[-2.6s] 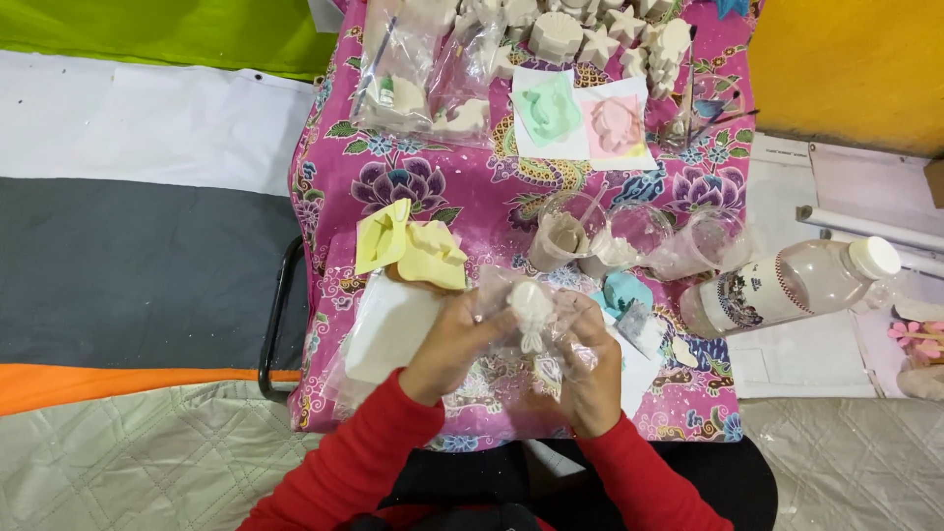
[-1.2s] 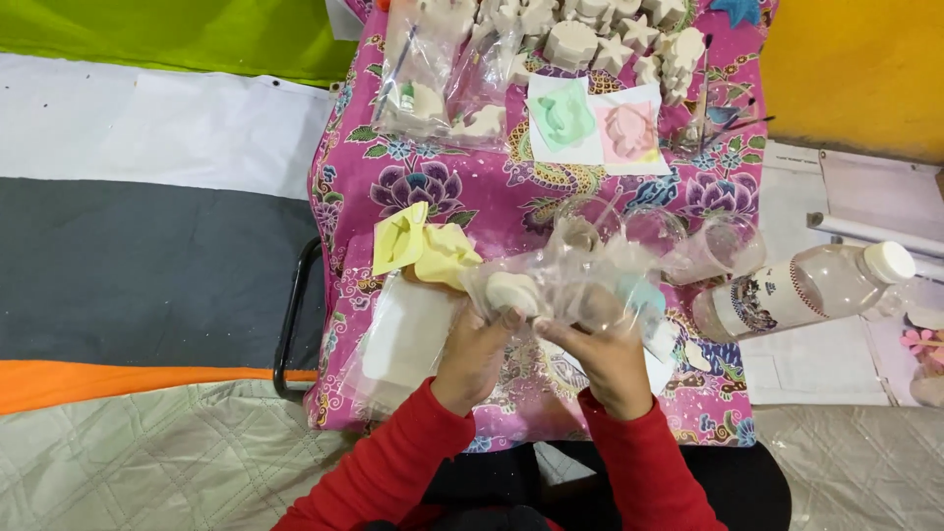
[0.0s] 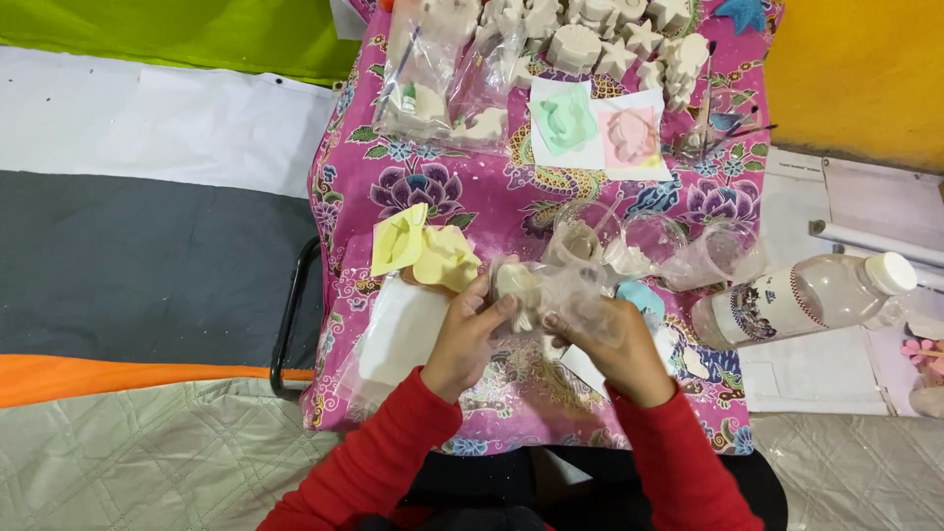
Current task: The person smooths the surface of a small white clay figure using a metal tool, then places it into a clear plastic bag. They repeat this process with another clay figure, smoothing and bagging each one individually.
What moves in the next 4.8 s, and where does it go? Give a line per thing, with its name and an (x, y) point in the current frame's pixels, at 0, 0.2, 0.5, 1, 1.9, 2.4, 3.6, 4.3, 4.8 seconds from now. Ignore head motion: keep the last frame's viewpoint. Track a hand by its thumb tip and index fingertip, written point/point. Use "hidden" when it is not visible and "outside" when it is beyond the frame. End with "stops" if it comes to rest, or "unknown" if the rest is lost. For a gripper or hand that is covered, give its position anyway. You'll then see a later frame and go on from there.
clear plastic bag: (553, 299) (556, 296) (551, 272) (546, 263) (567, 298) (579, 261) (587, 240) (542, 263) (525, 291)
white clay fish figure: (516, 292) (521, 297) (503, 301) (486, 296) (507, 283) (501, 279) (512, 273) (488, 272) (478, 285)
left hand: (515, 295)/(515, 269) (524, 305)/(519, 260) (507, 298)/(502, 259) (517, 297)/(485, 270) (494, 297)/(501, 273) (499, 285)/(499, 269) (501, 275)/(509, 254) (476, 257)/(501, 249) (469, 270)/(476, 251)
right hand: (544, 322)/(559, 334) (549, 323)/(566, 330) (557, 293)/(569, 276) (571, 281)/(612, 188) (534, 304)/(546, 306) (666, 270)/(673, 275) (643, 259)/(665, 161) (781, 110)/(761, 102) (731, 132)/(715, 136)

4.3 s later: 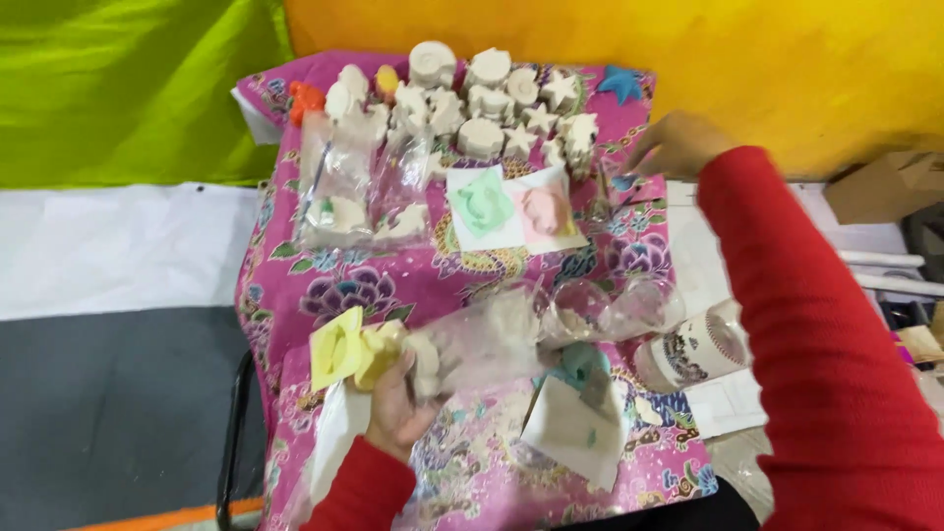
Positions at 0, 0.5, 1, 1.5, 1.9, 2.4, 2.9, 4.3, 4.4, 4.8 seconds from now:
clear plastic bag: (475, 342) (466, 370) (461, 379) (466, 360) (472, 348) (481, 334) (458, 320) (464, 330) stops
white clay fish figure: (423, 363) (418, 374) (414, 382) (418, 378) (419, 373) (421, 362) (402, 357) stops
small stack of paint pots: hidden hidden hidden hidden hidden (700, 130) (607, 284) hidden hidden hidden
clear plastic brush cup: (615, 196) (615, 196) (615, 196) (615, 196) (612, 197) (572, 231) (579, 238) (594, 225) (598, 224) (582, 232)
bunch of dark paintbrushes: (605, 180) (605, 180) (614, 188) (623, 196) (630, 202) (555, 254) (559, 263) (557, 280) (559, 280) (561, 271)
left hand: (409, 351)/(433, 335) (406, 362)/(410, 339) (404, 368)/(412, 347) (401, 362)/(415, 348) (397, 358)/(411, 339) (397, 351)/(400, 322) (368, 340)/(389, 324) (367, 352)/(400, 319) (368, 352)/(389, 329) (375, 348)/(403, 317)
right hand: (649, 175)/(632, 169) (617, 194)/(605, 197) (619, 200)/(610, 191) (613, 194)/(621, 200) (618, 178)/(616, 177) (733, 121)/(734, 122) (626, 280)/(626, 290) (583, 237)/(572, 212) (590, 240)/(577, 213) (586, 239)/(561, 209)

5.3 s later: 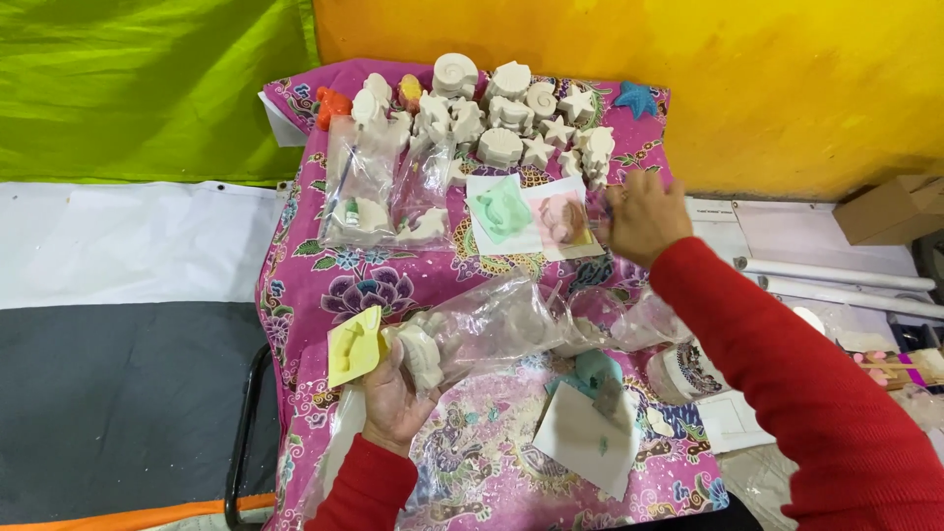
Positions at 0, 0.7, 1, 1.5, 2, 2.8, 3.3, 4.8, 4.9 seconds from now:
clear plastic bag: (479, 329) (479, 325) (477, 325) (480, 326) (482, 326) (516, 334) (511, 336) (498, 323) (500, 320)
white clay fish figure: (419, 355) (419, 353) (419, 353) (420, 354) (421, 358) (448, 365) (449, 363) (436, 360) (440, 357)
small stack of paint pots: hidden hidden hidden hidden hidden hidden (597, 300) (460, 358) (463, 355)
clear plastic brush cup: (612, 224) (632, 212) stops
bunch of dark paintbrushes: (596, 239) (628, 183) (621, 183) stops
left hand: (392, 341)/(423, 311) (393, 340)/(412, 315) (392, 340)/(416, 312) (394, 339)/(418, 313) (394, 344)/(425, 314) (418, 333)/(443, 321) (430, 349)/(444, 338) (411, 337)/(439, 314) (415, 339)/(442, 318)
right hand: (606, 208)/(626, 200) (605, 207)/(646, 171) (610, 214)/(653, 179) (610, 219)/(655, 181) (693, 197)/(683, 213) (579, 308)/(574, 307) (610, 294)/(592, 289) (627, 196)/(649, 180) (626, 192)/(640, 180)

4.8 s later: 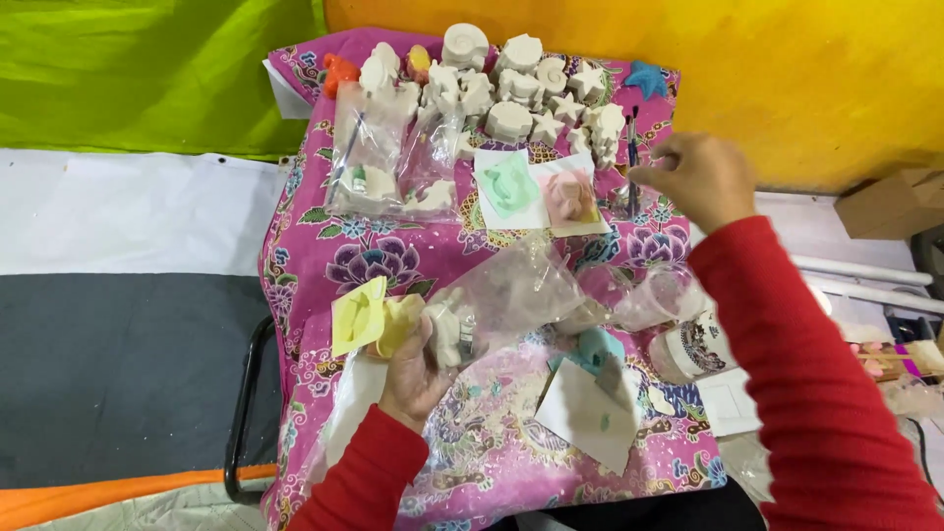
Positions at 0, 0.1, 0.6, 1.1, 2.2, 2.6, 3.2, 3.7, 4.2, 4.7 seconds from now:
clear plastic bag: (504, 299) (505, 298) (507, 304) (514, 326) (510, 319) (507, 305) (496, 128) (435, 138) (427, 134) (430, 126)
white clay fish figure: (443, 335) (445, 333) (443, 337) (450, 347) (449, 345) (445, 338) (476, 198) (433, 193) (429, 186) (439, 181)
red paintbrush: (633, 165) (635, 167) (696, 147) (674, 343) (487, 287) (477, 282) (460, 138) (405, 159) (397, 145) (400, 131)
left hand: (418, 310)/(445, 290) (421, 314)/(447, 295) (422, 318)/(453, 294) (428, 329)/(463, 303) (430, 317)/(459, 314) (416, 315)/(441, 322) (420, 311)/(445, 284) (427, 313)/(456, 290) (433, 312)/(456, 293) (459, 212)/(468, 196)
right hand: (637, 175)/(658, 160) (635, 172)/(649, 161) (733, 126)/(746, 120) (759, 354)/(761, 343) (632, 297)/(650, 265) (491, 333)/(491, 308) (507, 132)/(504, 135) (441, 150)/(442, 147) (451, 143)/(492, 99) (611, 383)/(610, 353)

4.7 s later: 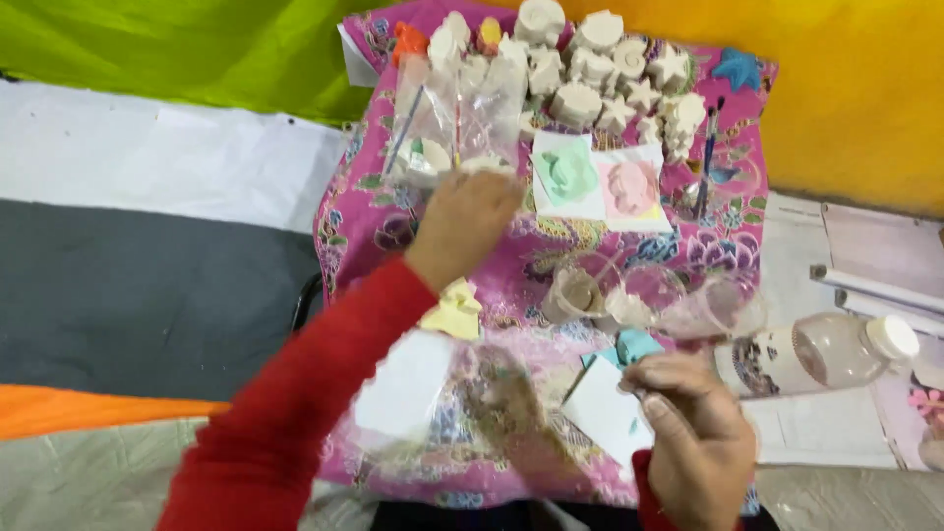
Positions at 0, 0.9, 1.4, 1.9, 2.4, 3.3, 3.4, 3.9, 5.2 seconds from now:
clear plastic bag: (488, 118) (495, 128) (506, 138) stops
red paintbrush: (457, 121) (463, 127) (472, 141) stops
white clay starfish: (670, 63) (670, 63) (670, 63) hidden hidden hidden hidden hidden (594, 224)
small gray-white sanding pad: (652, 401) (652, 401) (652, 401) (652, 401) (649, 391) (684, 397) stops
left hand: (508, 209)/(519, 193) (491, 201)/(514, 175) (419, 320)/(408, 296) (394, 391)/(370, 361) (411, 388)/(391, 369) (542, 352)/(549, 335) (528, 360)/(544, 337) (541, 355)/(531, 353) (541, 353)/(544, 344)
right hand: (646, 410)/(649, 378) (596, 470)/(589, 451) (577, 469)/(570, 453) (630, 456)/(634, 438) (645, 416)/(655, 398) (678, 57)/(674, 58) (647, 19)/(641, 4) (665, 59)/(678, 62) (612, 241)/(600, 194)

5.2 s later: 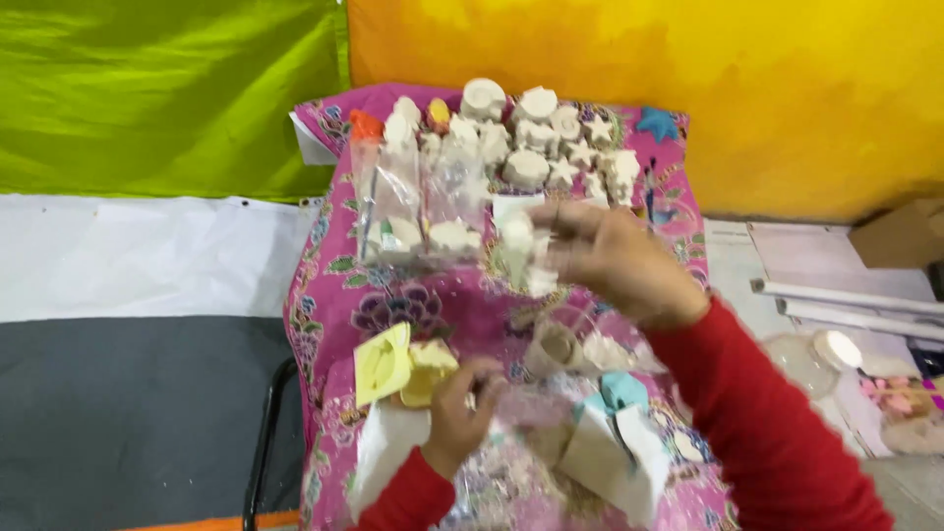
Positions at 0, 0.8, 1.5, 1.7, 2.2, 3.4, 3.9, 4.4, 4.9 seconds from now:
white clay starfish: (525, 248) (501, 371) (510, 381) (505, 384) (503, 374) (504, 390) (516, 405) stops
small gray-white sanding pad: (640, 437) (616, 400) (601, 403) (549, 391) (515, 401) (539, 395) (545, 404) (545, 416) (545, 419)
left hand: (502, 380)/(504, 370) (477, 364)/(501, 349) (483, 360)/(517, 348) (487, 364)/(518, 356) (482, 357)/(518, 369) (506, 373)/(521, 363) (513, 404)/(520, 397) (507, 402)/(513, 393) (503, 405)/(510, 396)
right hand: (543, 265)/(524, 218) (622, 393)/(630, 372) (607, 413)/(633, 368) (552, 400)/(563, 373) (514, 400)/(514, 381) (545, 387)/(527, 378) (543, 405)/(526, 390) (535, 411)/(523, 406) (535, 415)/(520, 408)

